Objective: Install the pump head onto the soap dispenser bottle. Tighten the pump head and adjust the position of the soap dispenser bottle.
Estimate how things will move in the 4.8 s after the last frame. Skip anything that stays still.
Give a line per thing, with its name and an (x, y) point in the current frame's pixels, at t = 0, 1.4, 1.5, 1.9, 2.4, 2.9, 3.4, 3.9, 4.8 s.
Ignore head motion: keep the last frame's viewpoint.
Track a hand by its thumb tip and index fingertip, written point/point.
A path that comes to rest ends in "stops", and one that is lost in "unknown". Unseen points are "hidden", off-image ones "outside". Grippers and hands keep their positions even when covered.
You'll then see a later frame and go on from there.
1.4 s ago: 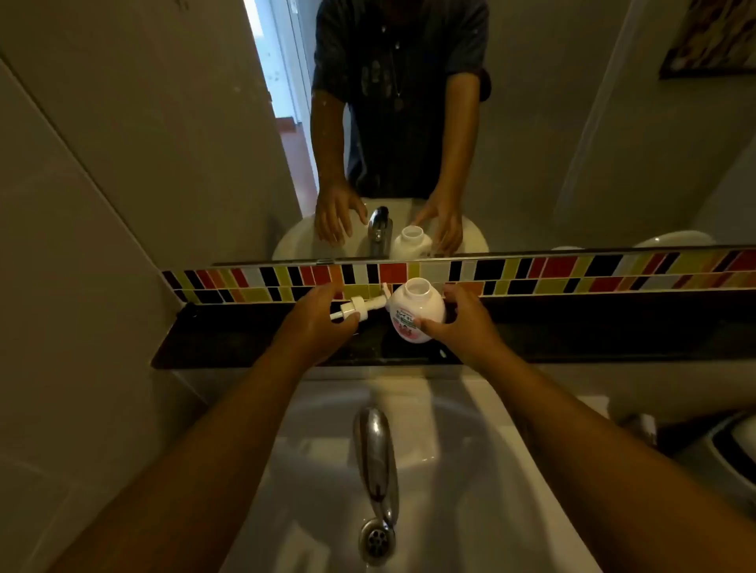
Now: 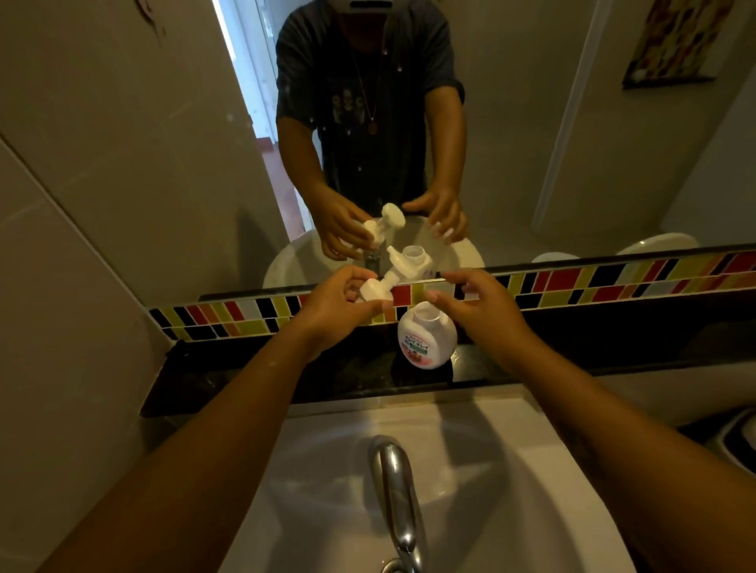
white soap pump head: (389, 279) (434, 277) (432, 278) (434, 287) (434, 297) stops
left hand: (389, 302)/(377, 275) (430, 348)/(417, 305) (431, 348)/(418, 305) (431, 347)/(420, 305) (433, 348)/(421, 303) (432, 347)/(421, 310) (434, 349)/(422, 311) stops
right hand: (428, 291)/(439, 271) (439, 269)/(429, 242) (438, 270)/(427, 244) (443, 284)/(429, 255) (427, 324)/(435, 283) (426, 321)/(428, 294) (427, 322)/(430, 288) (422, 316)/(427, 288) (425, 317)/(433, 283)

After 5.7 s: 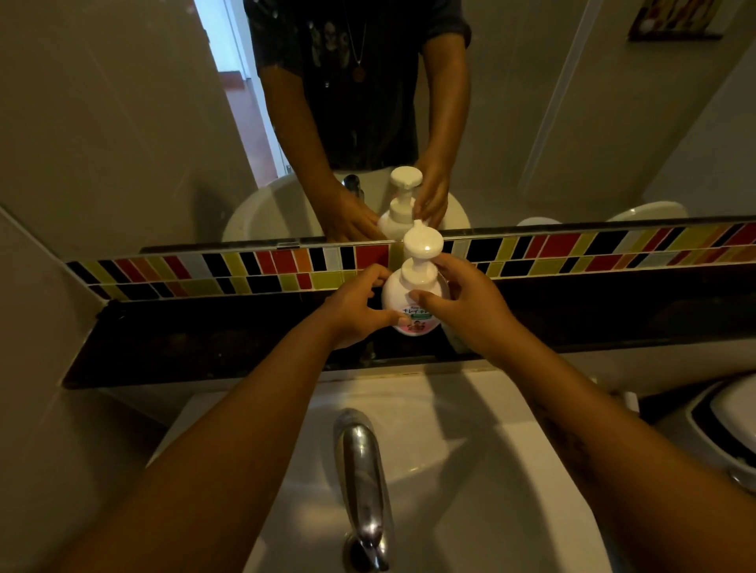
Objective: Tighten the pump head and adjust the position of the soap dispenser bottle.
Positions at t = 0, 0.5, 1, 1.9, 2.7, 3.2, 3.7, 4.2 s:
left hand: (408, 317)/(398, 280) (407, 316)/(398, 280) (408, 317)/(408, 276) (411, 322)/(403, 284) (410, 323)/(389, 262) (430, 289)/(412, 253) (417, 264)/(410, 207) (419, 263)/(417, 232)
right hand: (412, 293)/(423, 250) (410, 285)/(419, 247) (407, 283)/(409, 248) (401, 290)/(409, 258) (415, 308)/(444, 252) (402, 316)/(414, 275) stops

